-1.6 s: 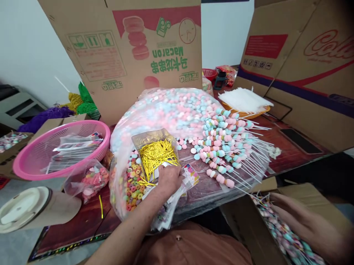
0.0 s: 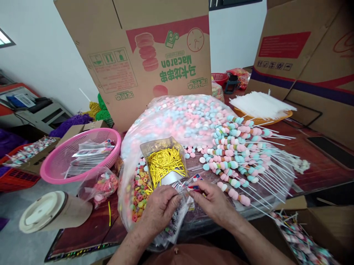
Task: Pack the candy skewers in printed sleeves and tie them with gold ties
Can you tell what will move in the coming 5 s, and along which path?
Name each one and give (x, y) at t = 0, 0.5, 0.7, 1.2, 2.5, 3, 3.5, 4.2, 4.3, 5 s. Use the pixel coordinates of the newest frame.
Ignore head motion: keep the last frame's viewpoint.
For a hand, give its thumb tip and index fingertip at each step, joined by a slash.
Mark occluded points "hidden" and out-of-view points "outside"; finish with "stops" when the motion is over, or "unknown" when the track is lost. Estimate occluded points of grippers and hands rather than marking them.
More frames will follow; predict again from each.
clear printed sleeve: (180, 196) (186, 197) (176, 196) (173, 196) (159, 184) (157, 186) (152, 187) (153, 184) (154, 185) (155, 180)
pink, green and blue candy skewer: hidden hidden (241, 164) (209, 187) (169, 191) (172, 192) (172, 201) (168, 199) (169, 198) (172, 192)
left hand: (180, 197)/(181, 199) (183, 197)/(180, 210) (173, 195)/(178, 201) (168, 196)/(174, 199) (166, 173)/(173, 184) (150, 167)/(153, 175) (142, 167)/(155, 172) (139, 169)/(156, 172) (142, 169)/(158, 174) (156, 169)/(162, 171)
right hand: (188, 192)/(186, 194) (219, 175)/(220, 191) (244, 165)/(241, 166) (237, 187)/(225, 181) (184, 207)/(177, 210) (193, 203)/(187, 198) (190, 211)/(191, 223) (187, 217)/(183, 223) (185, 214)/(182, 222) (186, 204)/(188, 216)

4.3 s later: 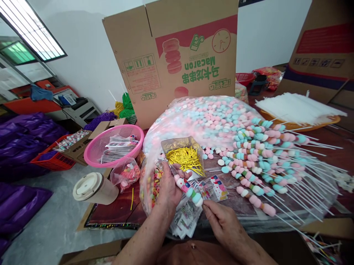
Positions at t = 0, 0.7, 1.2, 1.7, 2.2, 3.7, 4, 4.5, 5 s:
clear printed sleeve: (175, 177) (176, 173) (176, 178) (178, 176) (176, 173) (178, 177) (174, 179) (180, 175) (182, 170)
pink, green and blue candy skewer: (189, 191) (191, 186) (191, 189) (187, 184) (175, 172) (176, 175) (172, 177) (176, 171) (181, 169)
left hand: (165, 161)/(180, 167) (178, 163)/(182, 165) (167, 162)/(174, 167) (174, 162)/(185, 168) (185, 170)/(194, 180) (177, 164)/(181, 168) (165, 161)/(171, 167) (177, 168)/(190, 180) (199, 179)/(211, 189)
right hand: (204, 208)/(201, 215) (206, 199)/(206, 210) (214, 203)/(207, 203) (201, 198)/(198, 206) (200, 199)/(198, 206) (200, 203)/(203, 216) (202, 208)/(202, 217) (198, 197)/(198, 209) (199, 192)/(195, 200)

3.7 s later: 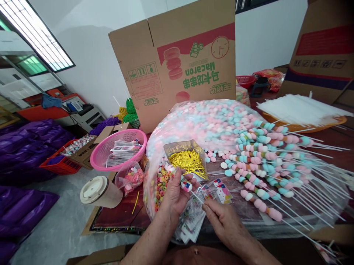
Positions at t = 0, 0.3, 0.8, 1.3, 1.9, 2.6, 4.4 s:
clear printed sleeve: (180, 180) (177, 182) (182, 178) (184, 174) (186, 194) (180, 209) (173, 217)
pink, green and blue candy skewer: (179, 179) (175, 181) (179, 175) (183, 172) (185, 195) (179, 210) (172, 219)
left hand: (179, 168)/(184, 172) (168, 165)/(173, 171) (180, 172)/(192, 184) (201, 182)/(214, 192) (193, 199)/(193, 196) (194, 201)/(195, 205) (177, 196)/(180, 196)
right hand: (203, 207)/(207, 220) (205, 212)/(205, 221) (201, 200)/(201, 213) (202, 196)/(198, 204) (205, 193)/(208, 203) (190, 190)/(194, 199) (174, 195)/(181, 202)

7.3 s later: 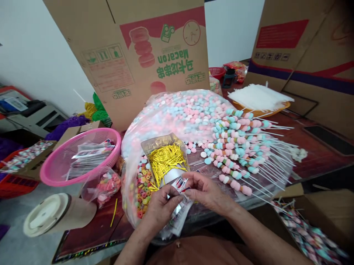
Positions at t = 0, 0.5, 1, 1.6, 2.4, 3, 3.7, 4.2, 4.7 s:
clear printed sleeve: (177, 193) (195, 186) (190, 189) (189, 197) (180, 180) (168, 180) (171, 196) (162, 214) (157, 235)
pink and white candy skewer: (235, 185) (235, 185) (238, 179) (218, 199) (195, 188) (166, 178) (169, 196) (165, 215) (161, 236)
left hand: (182, 196)/(179, 201) (200, 197)/(198, 203) (186, 196)/(192, 192) (185, 197)/(189, 195) (165, 166)/(168, 162) (175, 169)/(179, 180) (170, 202)/(170, 194) (168, 198)/(173, 212) (171, 212)/(176, 217)
right hand: (183, 193)/(181, 188) (207, 182)/(219, 199) (270, 196)/(257, 191) (266, 199)/(246, 195) (224, 201)/(213, 200) (192, 202)/(196, 216) (192, 189)/(200, 202) (167, 200)/(174, 209) (172, 209)/(162, 205)

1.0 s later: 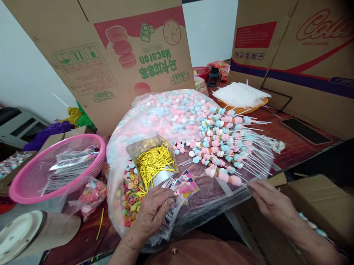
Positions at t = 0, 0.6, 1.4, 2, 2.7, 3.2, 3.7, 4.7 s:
clear printed sleeve: (175, 193) (174, 201) (163, 185) (151, 186) (155, 202) (147, 223) (142, 246) (129, 230)
pink and white candy skewer: (223, 176) (204, 199) (181, 191) (152, 183) (155, 202) (151, 223) (148, 245) (138, 227)
left hand: (171, 200)/(177, 195) (169, 202)/(174, 199) (146, 173)/(152, 167) (158, 174)/(163, 185) (154, 209)/(155, 200) (152, 205)/(158, 218) (157, 219)/(162, 224) (128, 205)/(130, 207)
right hand: (251, 191)/(239, 187) (245, 195)/(228, 192) (208, 201)/(198, 201) (177, 206)/(181, 220) (175, 193)/(184, 205) (151, 207)/(160, 215) (156, 216)/(146, 213) (153, 168)/(153, 172)

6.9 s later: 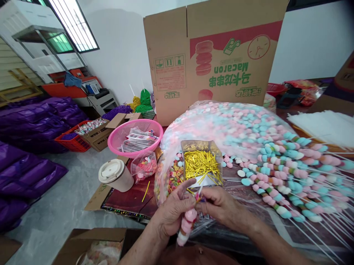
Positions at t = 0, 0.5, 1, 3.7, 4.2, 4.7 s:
clear printed sleeve: (188, 222) (187, 215) (197, 203) hidden hidden hidden
pink and white candy skewer: (188, 224) (187, 216) (197, 204) hidden hidden hidden
clear printed sleeve: hidden hidden hidden (219, 204) (224, 205) (231, 200)
left hand: (196, 200)/(196, 183) (201, 193)/(196, 195) (188, 183)/(191, 180) (223, 198)/(218, 203) (226, 216)/(218, 214) (230, 211)/(226, 216)
right hand: (193, 203)/(196, 213) (195, 196)/(199, 207) (206, 188)/(204, 194) outside (231, 211)/(243, 228) (254, 197)/(258, 219)

